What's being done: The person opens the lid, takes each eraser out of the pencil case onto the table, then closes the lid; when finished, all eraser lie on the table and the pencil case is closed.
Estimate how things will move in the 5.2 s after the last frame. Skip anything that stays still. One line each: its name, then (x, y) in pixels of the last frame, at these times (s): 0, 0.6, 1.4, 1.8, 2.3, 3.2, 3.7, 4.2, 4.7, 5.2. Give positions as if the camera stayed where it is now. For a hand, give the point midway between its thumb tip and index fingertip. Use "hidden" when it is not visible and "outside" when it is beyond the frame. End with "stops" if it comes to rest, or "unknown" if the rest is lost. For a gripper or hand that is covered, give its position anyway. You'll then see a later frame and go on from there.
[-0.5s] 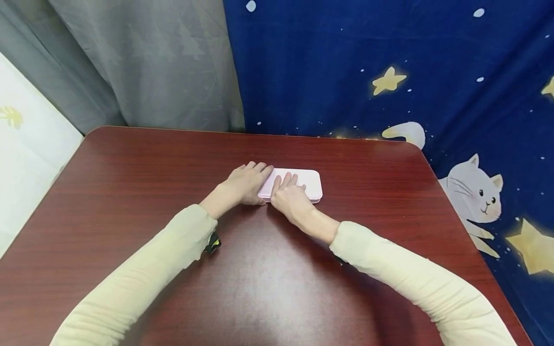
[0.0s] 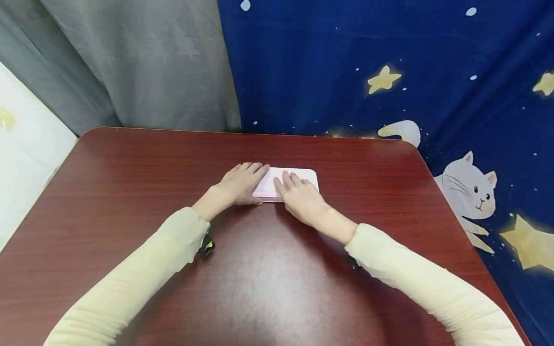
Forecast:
pink pencil case with hinged lid: (276, 184) (276, 181) (277, 170) stops
left hand: (261, 185) (249, 174) (240, 150) (236, 156) (236, 170) (237, 174) (237, 175) unknown
right hand: (276, 188) (301, 178) (308, 155) (307, 157) (307, 158) (312, 164) (306, 165) (297, 175) (295, 174) (298, 171)

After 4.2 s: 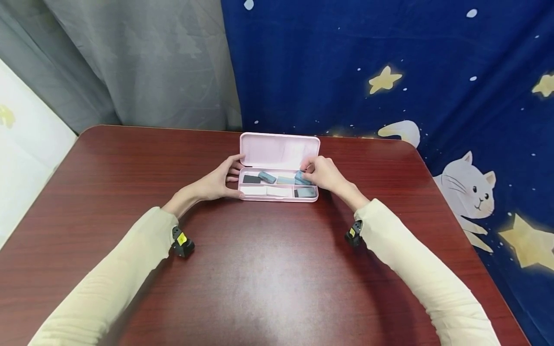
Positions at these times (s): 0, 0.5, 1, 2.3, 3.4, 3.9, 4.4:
blue eraser: (303, 177) (302, 177) (304, 174) (274, 205) (250, 214) stops
right hand: (298, 174) (296, 174) (299, 170) (269, 200) (245, 211) stops

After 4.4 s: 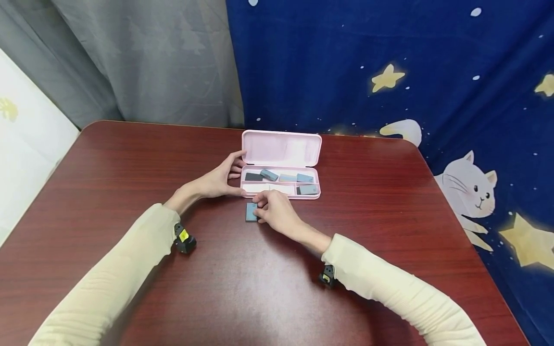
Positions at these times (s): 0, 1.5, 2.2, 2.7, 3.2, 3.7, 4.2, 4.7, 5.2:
white eraser: (255, 188) (255, 188) (255, 188) (254, 188) (262, 180) (272, 182) (276, 188) (275, 206) (265, 212)
right hand: (248, 209) (265, 185) (255, 186) (248, 185) (255, 174) (263, 175) (268, 180) (267, 199) (259, 207)

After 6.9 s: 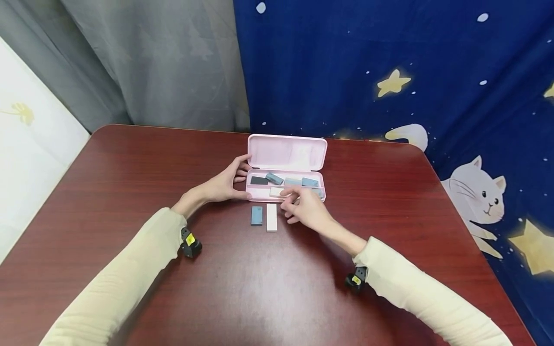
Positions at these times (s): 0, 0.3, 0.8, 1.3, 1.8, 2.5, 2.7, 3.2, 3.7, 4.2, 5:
white eraser: (280, 191) (280, 191) (280, 191) (279, 192) (277, 193) (284, 188) (286, 182) (290, 182) (291, 197) (290, 206) (285, 216)
right hand: (275, 201) (280, 185) (276, 190) (275, 192) (272, 191) (275, 177) (277, 172) (283, 175) (287, 190) (285, 200) (281, 209)

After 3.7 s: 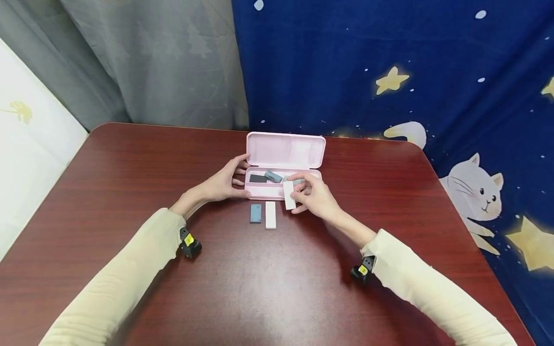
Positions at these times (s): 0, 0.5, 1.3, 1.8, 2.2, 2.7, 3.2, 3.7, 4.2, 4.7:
white eraser: (289, 195) (288, 204) (283, 214) stops
right hand: (285, 187) (284, 198) (279, 207) (279, 209) (280, 209) (280, 209) (283, 205) (290, 175) (288, 174) (284, 178)

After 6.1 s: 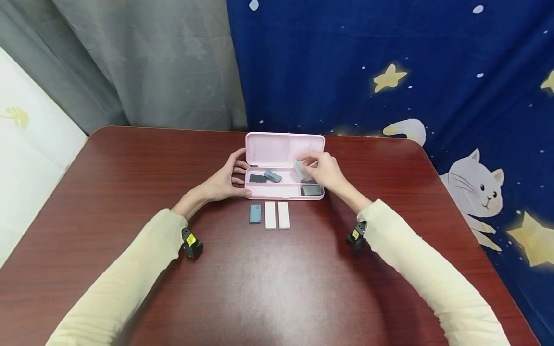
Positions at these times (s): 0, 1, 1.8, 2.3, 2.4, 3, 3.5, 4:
pale grey-blue eraser: (301, 170) (305, 202) (297, 213) stops
right hand: (294, 164) (300, 197) (292, 208) (291, 209) (291, 209) (292, 208) (301, 188) (301, 186)

